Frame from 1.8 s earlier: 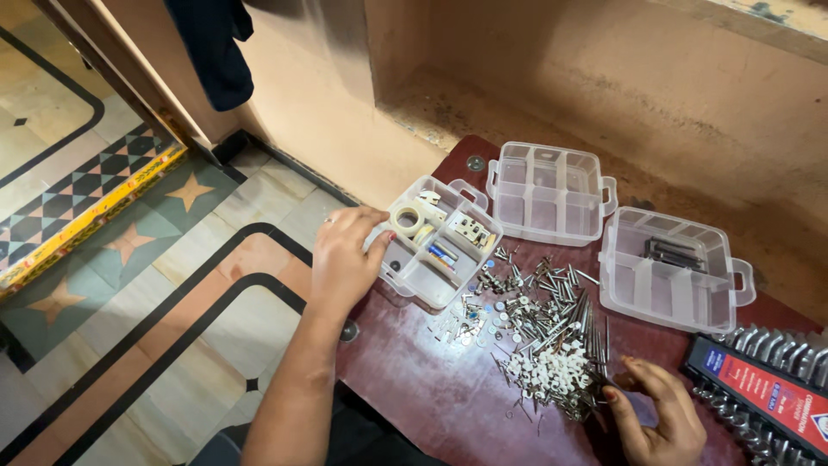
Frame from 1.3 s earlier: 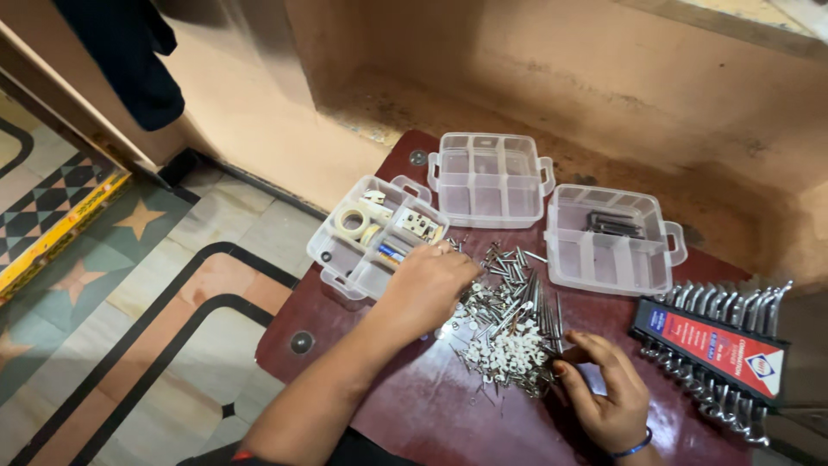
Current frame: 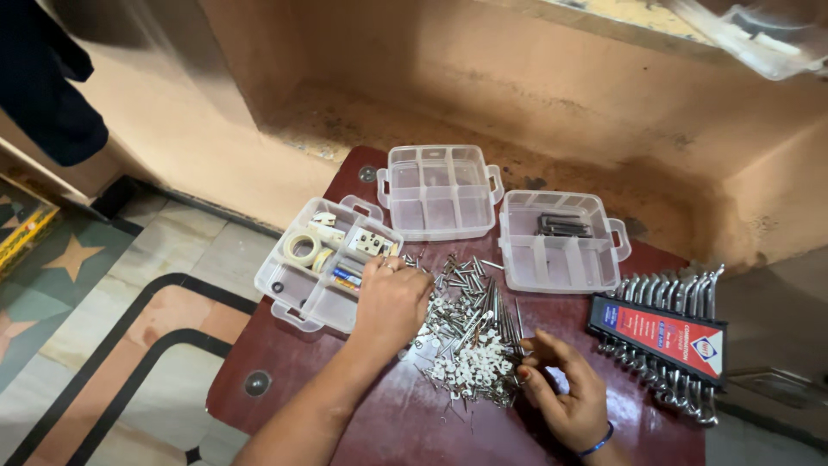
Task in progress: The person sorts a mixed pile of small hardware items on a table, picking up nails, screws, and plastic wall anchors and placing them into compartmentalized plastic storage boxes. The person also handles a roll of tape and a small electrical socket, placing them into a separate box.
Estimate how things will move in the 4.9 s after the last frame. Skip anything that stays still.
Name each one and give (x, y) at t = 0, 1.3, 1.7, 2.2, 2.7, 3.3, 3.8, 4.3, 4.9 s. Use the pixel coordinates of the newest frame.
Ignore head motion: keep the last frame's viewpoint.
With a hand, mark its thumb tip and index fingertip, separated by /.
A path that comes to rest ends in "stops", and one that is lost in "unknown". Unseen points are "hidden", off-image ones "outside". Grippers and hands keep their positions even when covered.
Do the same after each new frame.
left hand: (427, 289)/(428, 288) (500, 366)/(507, 355) (500, 368)/(508, 355) (501, 371)/(511, 359) (494, 354)/(501, 342) (500, 365)/(506, 355) (506, 377)/(513, 354) stops
right hand: (527, 370)/(540, 332) (524, 373)/(526, 361) (526, 373)/(528, 360) (524, 372)/(527, 361) (533, 368)/(534, 357) (530, 376)/(535, 361) (538, 378)/(543, 364) (531, 384)/(536, 369) (529, 384)/(531, 368)

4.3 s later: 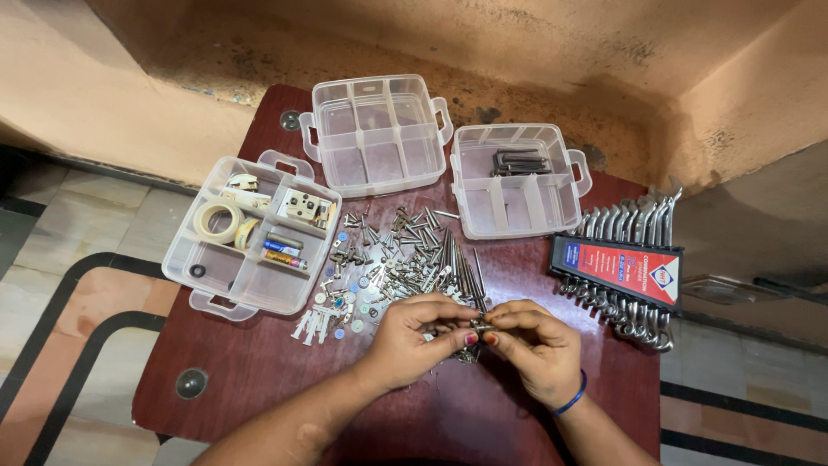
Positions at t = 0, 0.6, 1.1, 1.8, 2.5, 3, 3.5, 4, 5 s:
left hand: (468, 337)/(474, 317) (467, 338)/(470, 321) (469, 339)/(475, 313) (460, 326)/(465, 303) (382, 228)/(387, 206) (354, 147)/(363, 142) (351, 158)/(349, 145) (343, 159)/(348, 150) (316, 356)/(308, 338)
right hand: (493, 339)/(498, 324) (491, 340)/(492, 324) (492, 335)/(494, 314) (486, 335)/(479, 311) (492, 316)/(489, 294) stops

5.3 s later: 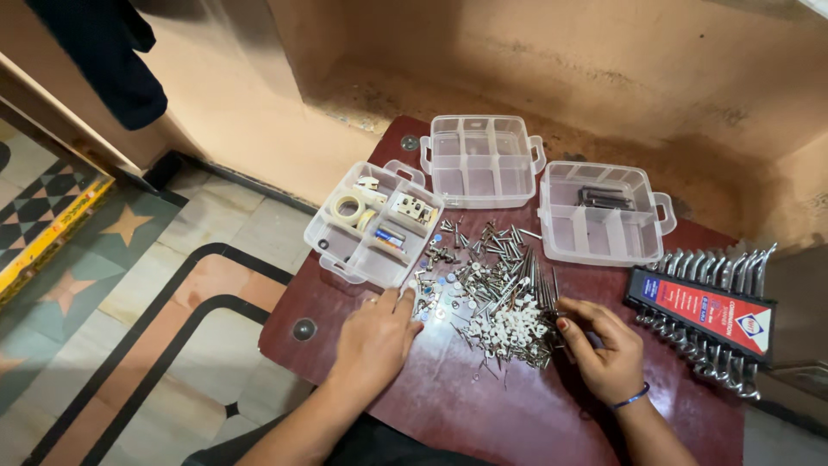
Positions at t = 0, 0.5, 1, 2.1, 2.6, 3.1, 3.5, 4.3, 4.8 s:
white plastic wall anchors: hidden hidden hidden (438, 301) (426, 301) (428, 305) (434, 321) hidden hidden
left hand: (420, 327)/(409, 294) (422, 320)/(430, 306) (424, 313)/(438, 301) (444, 285)/(455, 276) (423, 290)/(429, 281) (426, 282)/(447, 272) (437, 302)/(444, 289) (419, 315)/(437, 310) (426, 315)/(440, 313)
right hand: (564, 322)/(566, 302) (560, 326)/(561, 305) (555, 328)/(555, 309) (557, 326)/(557, 304) (557, 327)/(556, 308) (555, 327)/(557, 309) (554, 322)/(554, 306) (586, 290)/(595, 260) (570, 292)/(573, 263)

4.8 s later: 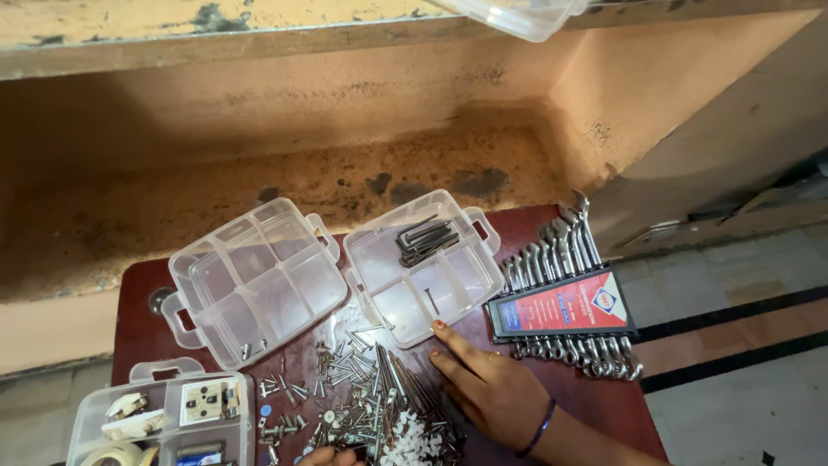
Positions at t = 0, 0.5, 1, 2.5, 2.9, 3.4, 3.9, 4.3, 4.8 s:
left hand: (324, 447)/(339, 431) (323, 454)/(335, 441) (318, 456)/(330, 449) (270, 270)/(272, 251) (235, 316)/(229, 309) (247, 321)/(248, 305) (236, 328)/(238, 307) (252, 314)/(258, 289) (464, 273)/(476, 262)
right hand: (448, 389)/(433, 355) (456, 391)/(433, 370) (459, 401)/(436, 387) (457, 395)/(441, 382) (458, 392)/(443, 379) (458, 393)/(443, 380) (459, 392)/(444, 379) (458, 395)/(444, 382) (460, 405)/(445, 392)

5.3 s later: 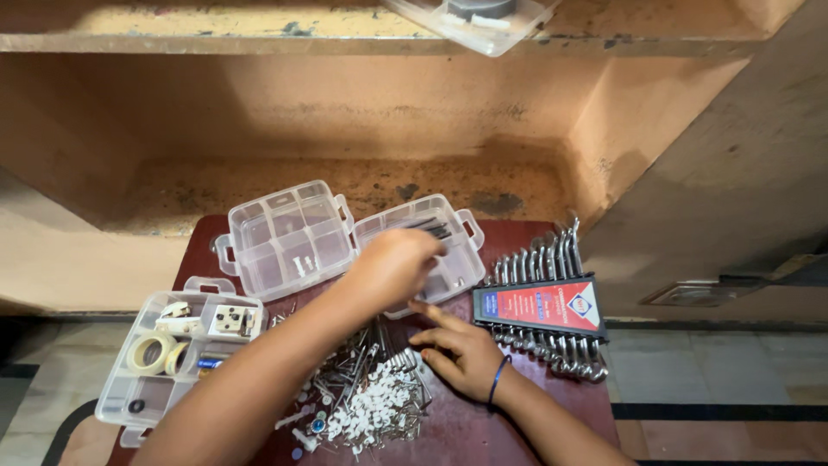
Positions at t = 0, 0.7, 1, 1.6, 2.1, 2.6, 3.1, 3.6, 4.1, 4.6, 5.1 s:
handful of white cable clips: hidden hidden hidden (406, 385) (444, 355) (451, 358) (471, 345) (437, 334) (313, 450) (302, 434) (291, 418)
left hand: (431, 264)/(441, 254) (357, 432)/(348, 394) (361, 432)/(351, 390) (355, 426)/(345, 392) (353, 426)/(341, 392) (352, 427)/(342, 393) (349, 430)/(340, 398) (323, 411)/(339, 389) (319, 388)/(341, 389) (318, 392)/(340, 398) (287, 382)/(307, 398)
right hand: (425, 353)/(416, 340) (410, 392)/(400, 369) (403, 419)/(374, 402) (421, 394)/(416, 382) (457, 339)/(450, 341) (454, 341)/(435, 326) (467, 334)/(458, 312) (436, 332)/(433, 303) (314, 406)/(298, 404) (301, 425)/(261, 414) (319, 407)/(293, 369)

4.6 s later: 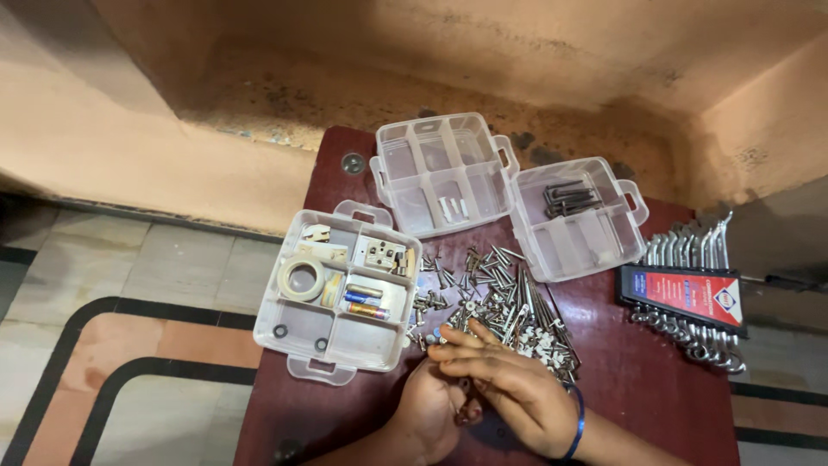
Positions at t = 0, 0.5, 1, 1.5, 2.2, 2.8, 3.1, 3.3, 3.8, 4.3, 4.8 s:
handful of white cable clips: (463, 388) (453, 370) (417, 345) (419, 338) hidden hidden hidden hidden hidden (485, 295) (494, 187)
left hand: (455, 343)/(480, 353) (444, 332)/(473, 353) (380, 310)/(430, 314) (380, 310)/(429, 303) (422, 328)/(466, 325) (424, 330)/(467, 326) (425, 329)/(465, 325) (424, 331)/(466, 327) (420, 331)/(460, 320) (430, 328)/(471, 325) (437, 325)/(480, 324)
right hand: (486, 383)/(448, 367) (513, 369)/(500, 326) (549, 363)/(539, 334) (490, 440)/(476, 425) (453, 390)/(448, 359) (463, 390)/(448, 370) (462, 387)/(448, 371) (471, 379)/(458, 372) (466, 388)/(459, 379) (497, 292)/(489, 282) (519, 183)/(506, 166)

